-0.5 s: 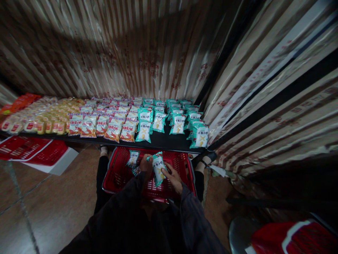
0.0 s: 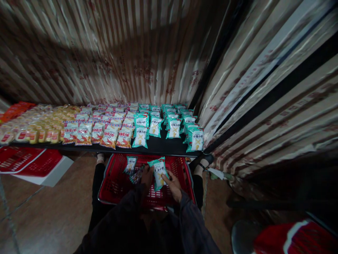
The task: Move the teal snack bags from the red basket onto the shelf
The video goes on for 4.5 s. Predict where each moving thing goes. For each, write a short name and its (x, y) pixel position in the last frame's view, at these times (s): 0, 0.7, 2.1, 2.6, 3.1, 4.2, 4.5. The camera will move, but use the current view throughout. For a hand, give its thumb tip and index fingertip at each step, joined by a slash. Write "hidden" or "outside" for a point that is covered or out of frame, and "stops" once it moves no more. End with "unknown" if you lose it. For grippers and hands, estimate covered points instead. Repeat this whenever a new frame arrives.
teal snack bag: (159, 173) (163, 168) (162, 164) (167, 158) (170, 152) (177, 139) (178, 139)
left hand: (153, 166)/(153, 168) (161, 163)/(160, 164) unknown
right hand: (162, 175)/(162, 171) (168, 173)/(168, 166) (168, 172)/(170, 168) (174, 165)/(175, 161) (177, 160)/(179, 155) (176, 150)/(183, 143) (176, 149)/(183, 142)

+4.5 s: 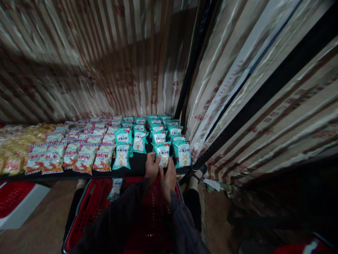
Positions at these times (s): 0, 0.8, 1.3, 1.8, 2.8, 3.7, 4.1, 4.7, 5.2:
left hand: (161, 155)/(156, 155) (162, 158)/(157, 152) (160, 158)/(156, 152) (159, 155)/(154, 148) (160, 157)/(157, 149) (160, 155)/(155, 146) stops
right hand: (162, 167)/(169, 157) (162, 166)/(169, 156) (162, 164)/(168, 154) (162, 160)/(168, 150) (163, 158)/(169, 149) (162, 158)/(171, 149) (161, 163)/(168, 154) (171, 160)/(172, 150) (176, 157)/(180, 147)

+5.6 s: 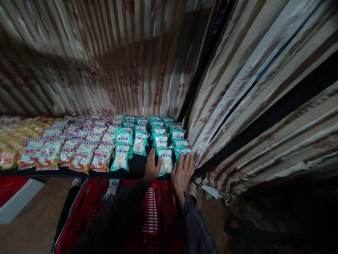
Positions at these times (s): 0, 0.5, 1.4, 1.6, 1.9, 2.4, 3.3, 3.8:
teal snack bag: (120, 159) (120, 159) (120, 159) (120, 159) (120, 159) (120, 159) (124, 153) (137, 148)
left hand: (160, 159)/(156, 149) (156, 157)/(156, 149) (128, 172)/(130, 163) (114, 176)/(118, 167) (119, 170)/(120, 159) (125, 161)/(121, 151) (128, 162)/(123, 152) (141, 156)/(137, 146)
right hand: (178, 163)/(183, 152) (161, 169)/(163, 157) (141, 166)/(143, 155) (136, 168)/(138, 157) (139, 160)/(143, 150) (136, 154)/(139, 146) (132, 159)/(133, 151) (144, 154)/(146, 148)

